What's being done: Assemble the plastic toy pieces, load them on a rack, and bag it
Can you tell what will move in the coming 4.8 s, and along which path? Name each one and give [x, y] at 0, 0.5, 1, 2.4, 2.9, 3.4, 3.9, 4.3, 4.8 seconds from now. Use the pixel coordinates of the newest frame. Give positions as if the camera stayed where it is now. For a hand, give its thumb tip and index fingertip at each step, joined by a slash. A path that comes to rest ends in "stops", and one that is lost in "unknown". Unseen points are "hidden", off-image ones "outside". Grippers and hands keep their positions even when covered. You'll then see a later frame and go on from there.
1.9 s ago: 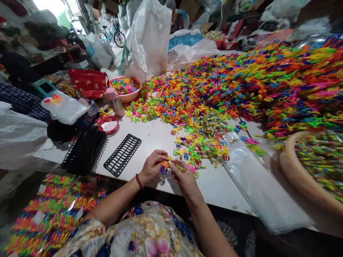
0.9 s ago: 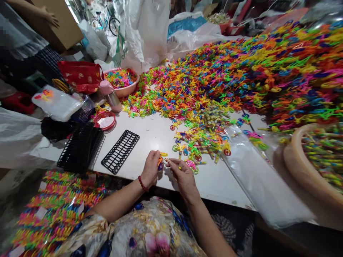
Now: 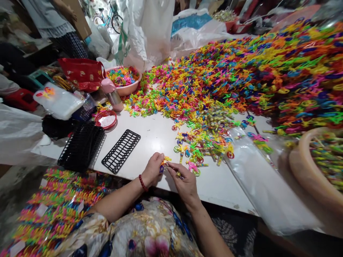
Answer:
green toy bicycle with pink and yellow wheels: hidden hidden [151, 118] [166, 157] [171, 163] [171, 168] [169, 166] [169, 166] [169, 161]
yellow toy bicycle with green wheels: hidden hidden [154, 125] [153, 133] stops
left hand: [166, 152]/[162, 161] [160, 122]/[159, 122] [157, 119]/[153, 120] [166, 157]/[163, 148] [168, 163]/[169, 160] [172, 162]/[172, 161] [169, 155]/[166, 160] [170, 156]/[167, 162] [168, 148]/[166, 151]
right hand: [168, 168]/[166, 163] [191, 162]/[195, 151] [175, 165]/[174, 164] [175, 166]/[178, 165] [175, 165]/[173, 168] [170, 167]/[168, 167] [171, 167]/[171, 165] [171, 169]/[170, 168] [174, 167]/[172, 162]

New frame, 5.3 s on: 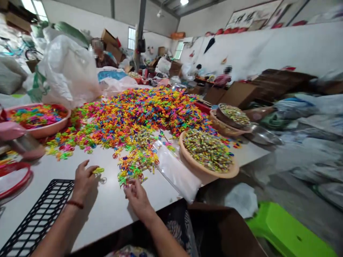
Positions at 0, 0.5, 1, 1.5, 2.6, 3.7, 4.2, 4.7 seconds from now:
yellow toy bicycle with green wheels: [99, 172] [107, 195] [98, 193] [105, 197] [111, 199] hidden hidden hidden
yellow toy bicycle with blue and red wheels: hidden hidden hidden hidden hidden hidden [108, 153] [96, 170]
left hand: [96, 171]/[98, 169] [106, 195]/[110, 185] [102, 188]/[100, 185] [106, 186]/[106, 194] [113, 188]/[109, 198] [104, 148]/[105, 147] [110, 159]/[108, 156] [101, 176]/[99, 171]
right hand: [125, 187]/[125, 183] [119, 190]/[121, 197] [115, 198]/[116, 198] [114, 197]/[115, 194] [113, 203]/[110, 203] [146, 163]/[144, 162] [144, 146]/[144, 142] [146, 144]/[145, 140]

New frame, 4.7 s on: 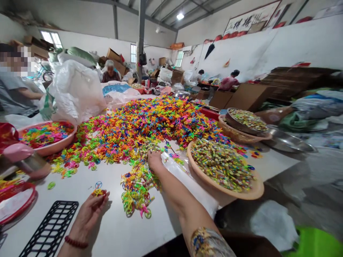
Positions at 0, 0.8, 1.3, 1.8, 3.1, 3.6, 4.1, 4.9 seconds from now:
yellow toy bicycle with blue and red wheels: [99, 191] [103, 205] hidden hidden [106, 216] [110, 215] hidden hidden
left hand: [103, 198]/[102, 192] [106, 201]/[104, 201] unknown
right hand: [151, 158]/[150, 153] [117, 193]/[107, 177] [97, 221]/[98, 192] [96, 225]/[92, 204] [109, 218]/[113, 223] [108, 222]/[108, 226] [140, 190]/[143, 188] [108, 222]/[107, 226]

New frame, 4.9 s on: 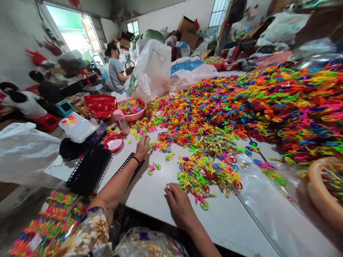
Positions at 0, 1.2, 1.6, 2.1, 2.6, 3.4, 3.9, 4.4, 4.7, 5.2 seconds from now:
green toy bicycle: hidden [168, 192] [165, 187] [171, 192] [172, 192] [168, 182] [168, 182] [168, 182] hidden hidden
pink toy bicycle with green wheels: [154, 168] [154, 168] [154, 168] [154, 168] [154, 168] [158, 168] [157, 166] [157, 172] [163, 181] [166, 185]
left hand: [150, 140]/[149, 133] [168, 178]/[170, 186] [166, 174]/[165, 177] [173, 181]/[170, 180] [173, 182]/[171, 182] [156, 167]/[157, 167] [154, 167]/[155, 164] [158, 164]/[157, 164] [163, 169]/[164, 166] [169, 175]/[167, 173]
right hand: [167, 188]/[165, 190] [172, 188]/[167, 180] [174, 189]/[172, 184] [174, 190]/[174, 192] [173, 192]/[172, 194] [198, 177]/[197, 173] [245, 163]/[242, 162] [172, 183]/[170, 180] [167, 183]/[166, 181] [170, 185]/[169, 184]

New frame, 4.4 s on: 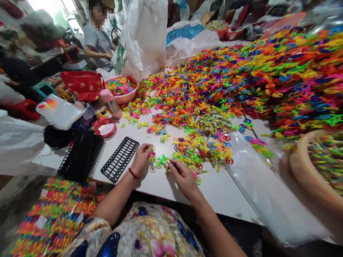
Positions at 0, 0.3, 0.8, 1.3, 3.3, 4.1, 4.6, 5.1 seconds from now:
pink toy bicycle with green wheels: [152, 155] [158, 163] [162, 167] [162, 167] hidden hidden hidden hidden
yellow toy bicycle with blue and green wheels: [165, 138] [165, 138] [165, 138] [165, 138] [158, 148] [166, 147] [167, 147] [157, 151]
small candy tube with yellow cap: hidden hidden hidden hidden hidden hidden [185, 165] [179, 167]
left hand: [154, 147]/[152, 147] [158, 152]/[159, 149] [165, 157]/[162, 155] [165, 156]/[162, 159] [160, 153]/[155, 146] [163, 146]/[159, 148] [163, 148]/[165, 145] [159, 150]/[160, 146]
right hand: [168, 165]/[165, 161] [163, 165]/[161, 162] [166, 167]/[165, 166] [166, 168]/[166, 165] [227, 123]/[231, 119] [218, 120]/[218, 122] [178, 164]/[178, 163] [169, 164]/[171, 169]

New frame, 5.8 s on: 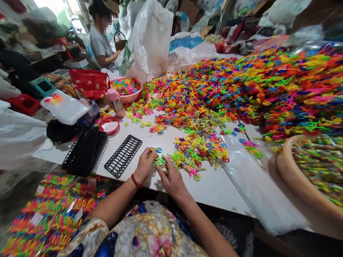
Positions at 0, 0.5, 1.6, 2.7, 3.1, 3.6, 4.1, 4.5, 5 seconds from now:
yellow toy bicycle with blue and green wheels: [158, 155] [163, 161] [167, 162] hidden hidden hidden hidden hidden hidden
orange toy bicycle: hidden hidden hidden [155, 137] [152, 135] [160, 153] [161, 159] [169, 163] [167, 162]
left hand: [158, 150]/[157, 153] [161, 152]/[160, 157] [165, 153]/[164, 159] [155, 137]/[154, 133] [155, 133]/[156, 129] [161, 142]/[164, 148] [163, 146]/[167, 152] [172, 153]/[169, 156] [169, 151]/[166, 153]
right hand: [160, 166]/[160, 158] [165, 164]/[166, 165] [168, 167]/[165, 168] [173, 165]/[169, 162] [174, 166]/[171, 163] [175, 163]/[172, 157] [176, 166]/[173, 162] [174, 165]/[171, 160] [176, 165]/[175, 160]

